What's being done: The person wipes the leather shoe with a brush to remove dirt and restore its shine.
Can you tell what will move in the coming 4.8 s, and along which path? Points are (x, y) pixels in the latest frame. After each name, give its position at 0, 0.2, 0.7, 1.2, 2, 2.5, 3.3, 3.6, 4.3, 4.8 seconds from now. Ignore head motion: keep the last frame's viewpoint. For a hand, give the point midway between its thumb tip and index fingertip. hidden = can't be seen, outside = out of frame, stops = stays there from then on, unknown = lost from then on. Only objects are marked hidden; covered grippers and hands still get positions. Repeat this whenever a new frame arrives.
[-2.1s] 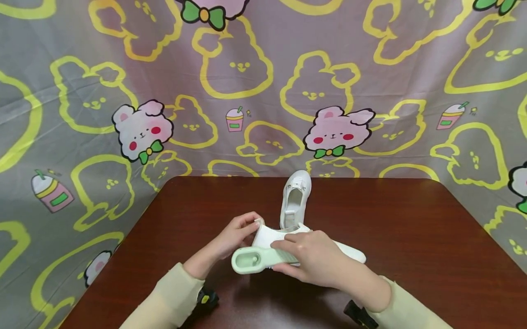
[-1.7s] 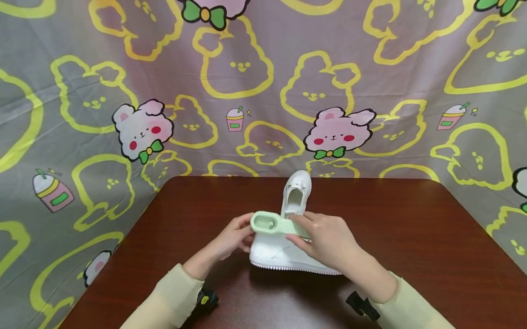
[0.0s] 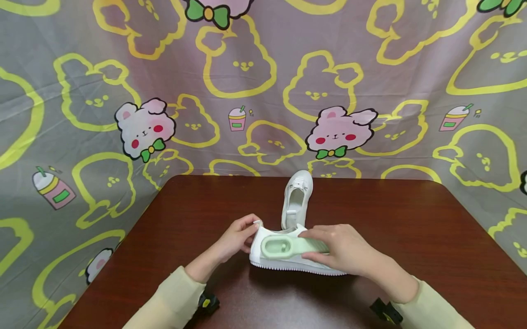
light green shoe brush: (296, 246) (304, 228) (299, 255) (303, 256) (305, 263) (316, 240) (314, 261) (321, 248) (328, 241) (325, 258)
right hand: (302, 248) (308, 236) (304, 256) (308, 257) (310, 262) (320, 245) (319, 263) (325, 252) (331, 246) (329, 259)

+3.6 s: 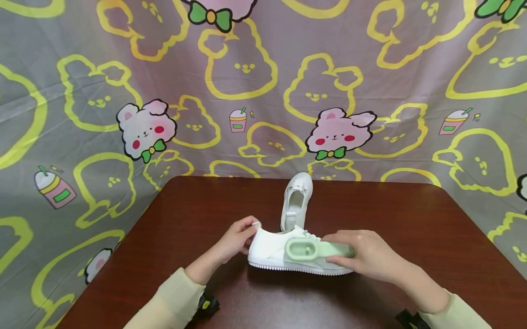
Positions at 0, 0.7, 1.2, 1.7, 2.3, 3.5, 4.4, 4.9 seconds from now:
light green shoe brush: (320, 249) (328, 243) (324, 259) (332, 238) (341, 233) (345, 233) (343, 249) (351, 238)
right hand: (324, 253) (331, 248) (328, 260) (335, 245) (344, 240) (348, 238) (346, 253) (353, 244)

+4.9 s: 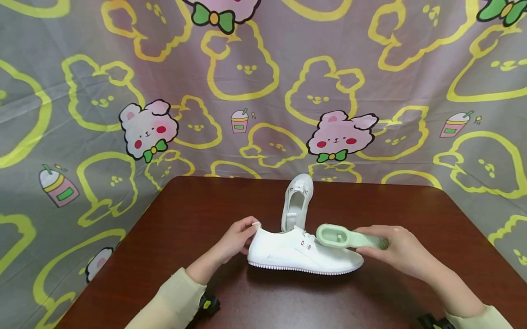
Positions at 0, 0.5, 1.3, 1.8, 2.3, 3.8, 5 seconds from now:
light green shoe brush: (352, 239) (358, 244) (368, 246) (374, 246) (375, 264) (386, 248) (383, 248)
right hand: (353, 245) (361, 250) (370, 251) (376, 253) (379, 267) (389, 251) (385, 253)

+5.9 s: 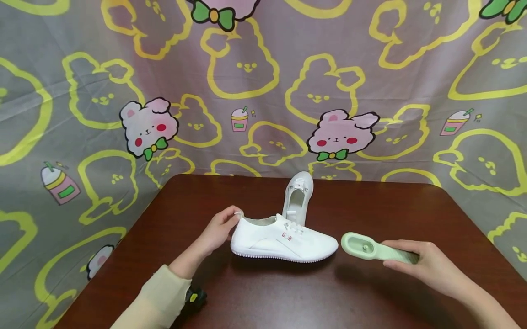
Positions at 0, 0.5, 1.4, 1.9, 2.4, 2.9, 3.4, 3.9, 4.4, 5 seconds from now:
light green shoe brush: (379, 251) (365, 249) (354, 259) (371, 246) (360, 250) (349, 260) (367, 243) (352, 258) (341, 256) (329, 246)
right hand: (383, 255) (370, 252) (358, 262) (373, 250) (364, 254) (353, 264) (369, 247) (356, 263) (347, 259) (335, 249)

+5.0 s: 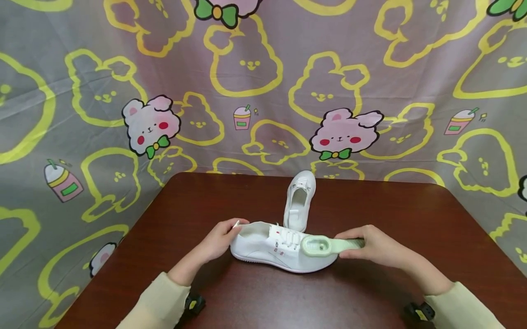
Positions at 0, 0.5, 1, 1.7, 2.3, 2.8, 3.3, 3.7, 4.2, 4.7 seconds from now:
light green shoe brush: (333, 245) (348, 238) (372, 243) (359, 240) (359, 240) (361, 239) (368, 240) (369, 241) (371, 240) (375, 239)
white lace-up shoe: (283, 248) (284, 248) (284, 248) (283, 249) (283, 249) (284, 250) (287, 251) (287, 249) (293, 249) (295, 248)
left hand: (245, 226) (246, 226) (245, 226) (247, 227) (249, 224) (250, 230) (245, 239) (251, 228) (258, 225) (259, 229)
right hand: (338, 248) (352, 243) (373, 247) (361, 245) (362, 243) (366, 243) (373, 244) (375, 244) (376, 244) (379, 242)

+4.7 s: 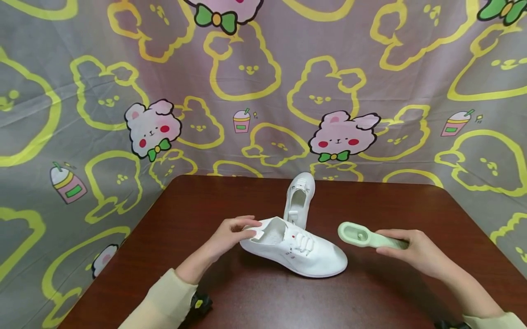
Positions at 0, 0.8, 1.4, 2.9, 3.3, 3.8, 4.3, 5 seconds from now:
light green shoe brush: (372, 239) (375, 239) (376, 238) (362, 253) (381, 242) (359, 249) (363, 243) (354, 242)
white lace-up shoe: (294, 249) (301, 256) (300, 244) stops
left hand: (258, 229) (261, 240) (261, 231) stops
right hand: (377, 242) (381, 242) (381, 241) (365, 257) (384, 246) (364, 253) (367, 247) (359, 246)

